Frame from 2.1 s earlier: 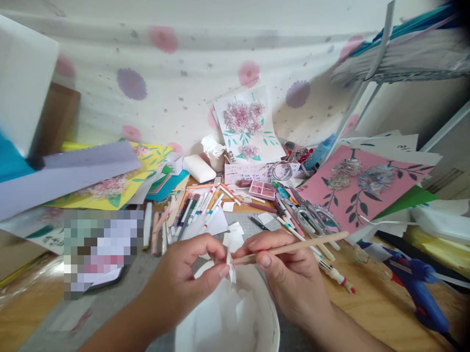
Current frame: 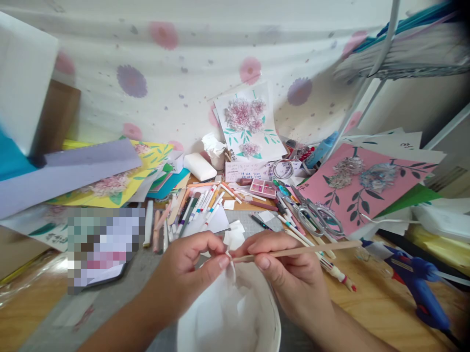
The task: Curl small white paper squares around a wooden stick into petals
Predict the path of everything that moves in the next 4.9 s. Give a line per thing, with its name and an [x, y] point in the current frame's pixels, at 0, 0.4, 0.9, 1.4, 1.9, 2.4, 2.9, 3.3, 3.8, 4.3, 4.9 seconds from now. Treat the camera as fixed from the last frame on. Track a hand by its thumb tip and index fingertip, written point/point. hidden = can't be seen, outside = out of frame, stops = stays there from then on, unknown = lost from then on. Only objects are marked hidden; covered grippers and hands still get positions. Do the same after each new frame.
wooden stick: [296, 251] [296, 250] [295, 248] [299, 254] [298, 253] [299, 254] [304, 258] [304, 256] [306, 282] [309, 291] [306, 289]
right hand: [258, 258]/[253, 252] [260, 258]/[255, 252] [262, 256]/[256, 251] [259, 261]/[255, 255] [259, 259]/[253, 258] [259, 262]/[252, 261] [255, 263]/[247, 260] [254, 257]/[247, 252] [248, 272]/[236, 269] [249, 276]/[235, 272] [247, 275]/[231, 270]

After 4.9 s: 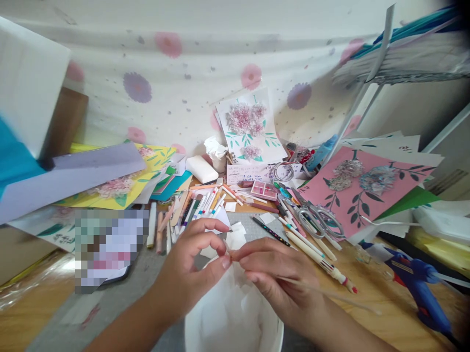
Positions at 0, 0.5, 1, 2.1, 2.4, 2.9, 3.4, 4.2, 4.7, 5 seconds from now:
wooden stick: [305, 286] [307, 231] [317, 217] [295, 246] [294, 247] [294, 248] [292, 247] stops
small stack of white paper squares: [233, 266] [238, 244] [251, 232] [234, 265] [235, 265] [235, 267] [236, 267] stops
left hand: [225, 254]/[225, 262] [219, 251]/[220, 263] [218, 267]/[216, 280] [226, 257]/[229, 271] [227, 258]/[229, 270] [225, 256]/[229, 267] [218, 255]/[233, 260] [218, 254]/[231, 268] [220, 256]/[229, 264] [216, 254]/[232, 270]
right hand: [249, 274]/[234, 268] [272, 233]/[269, 228] [289, 216]/[287, 216] [264, 259]/[259, 251] [263, 258]/[258, 251] [260, 258]/[255, 252] [258, 255]/[253, 251] stops

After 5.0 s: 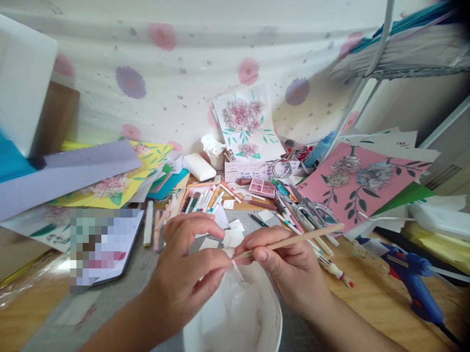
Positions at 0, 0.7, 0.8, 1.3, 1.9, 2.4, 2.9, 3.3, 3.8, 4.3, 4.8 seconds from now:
wooden stick: [289, 242] [310, 216] [311, 215] [291, 243] [293, 245] [293, 245] [302, 260] [298, 243] [319, 215] [294, 233] [298, 227]
small stack of white paper squares: [236, 267] [247, 234] [247, 234] [234, 265] [233, 266] [233, 266] [231, 265] [233, 257] [256, 232] [237, 258] [243, 256]
left hand: [213, 252]/[229, 268] [216, 270]/[227, 293] [216, 278]/[226, 298] [225, 265]/[227, 278] [227, 263]/[227, 277] [226, 264]/[226, 279] [224, 265]/[227, 276] [216, 258]/[220, 277] [211, 273]/[210, 292] [219, 255]/[226, 265] [223, 284]/[227, 271]
right hand: [254, 252]/[249, 248] [280, 215]/[279, 215] [281, 213]/[280, 213] [260, 256]/[254, 250] [261, 258]/[257, 249] [261, 257]/[256, 252] [250, 267]/[247, 259] [260, 250]/[255, 247] [295, 214]/[293, 214] [267, 239]/[263, 236] [273, 233]/[270, 232]

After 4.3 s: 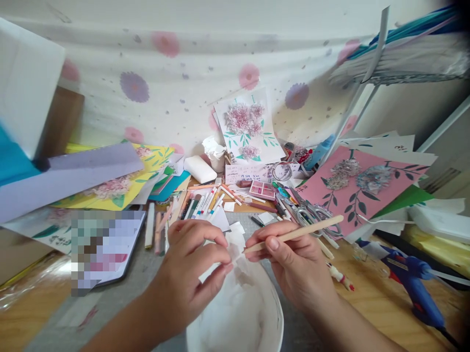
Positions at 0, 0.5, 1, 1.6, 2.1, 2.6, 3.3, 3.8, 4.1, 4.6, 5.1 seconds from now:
wooden stick: [294, 235] [298, 230] [295, 245] [301, 257] [302, 258] [309, 264] [304, 256] [307, 264] [304, 265] [313, 226] [303, 248]
small stack of white paper squares: [239, 260] [244, 258] [228, 271] [228, 278] [229, 281] [227, 265] [235, 259] [231, 268] [229, 266] [253, 249] [228, 272]
left hand: [220, 257]/[228, 266] [224, 286]/[228, 272] [228, 257]/[225, 267] [238, 266]/[230, 281] [237, 268]/[231, 280] [225, 260]/[218, 259] [220, 261]/[226, 273] [222, 265]/[225, 273] [224, 263]/[223, 277] [228, 280]/[225, 274] [233, 265]/[231, 274]
right hand: [267, 241]/[264, 238] [273, 236]/[271, 234] [267, 257]/[263, 250] [263, 269]/[259, 258] [258, 270]/[254, 261] [257, 269]/[255, 262] [260, 263]/[257, 256] [259, 268]/[253, 258] [257, 269]/[252, 261] [288, 231]/[285, 227] [268, 259]/[263, 251]

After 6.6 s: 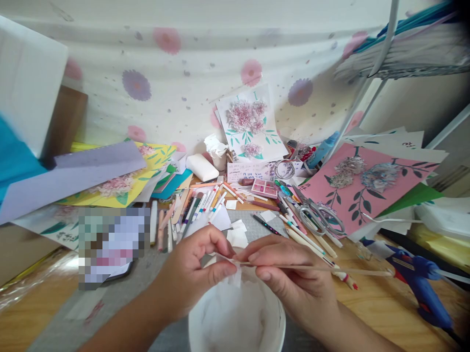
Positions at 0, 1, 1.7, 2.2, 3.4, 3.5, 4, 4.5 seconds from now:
wooden stick: [314, 268] [298, 244] [300, 236] [308, 256] stops
small stack of white paper squares: [233, 271] [233, 256] [239, 257] [232, 268] [229, 273] [229, 273] [229, 274] [228, 278]
left hand: [236, 263]/[225, 259] [218, 257]/[231, 276] [232, 275]/[232, 237] [234, 259]/[233, 273] [235, 262]/[227, 279] [234, 262]/[227, 279] [235, 258]/[233, 280] [239, 262]/[234, 285]
right hand: [259, 272]/[254, 263] [259, 253]/[254, 250] [268, 246]/[265, 241] [267, 265]/[264, 254] [263, 271]/[260, 261] stops

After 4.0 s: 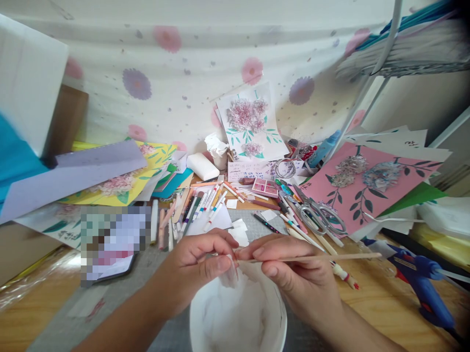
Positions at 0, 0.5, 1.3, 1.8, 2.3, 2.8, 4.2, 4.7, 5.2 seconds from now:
wooden stick: [309, 258] [309, 258] [306, 257] [310, 262] [298, 247] [305, 219] [267, 220] [276, 216] [284, 217]
small stack of white paper squares: [230, 273] [229, 277] [227, 280] [233, 273] [240, 265] [243, 243] hidden hidden hidden
left hand: [236, 257]/[234, 279] [239, 261]/[235, 284] [236, 266]/[235, 287] [236, 263]/[230, 272] [227, 254]/[236, 262] [221, 266]/[229, 284] [214, 224]/[217, 233] [216, 226]/[219, 231] [222, 238]/[233, 223]
right hand: [263, 268]/[261, 259] [264, 268]/[261, 258] [263, 268]/[258, 259] [257, 270]/[254, 262] [260, 259]/[254, 253] [269, 224]/[265, 225] [244, 228]/[242, 235] [252, 221]/[249, 226] [261, 219]/[260, 222]

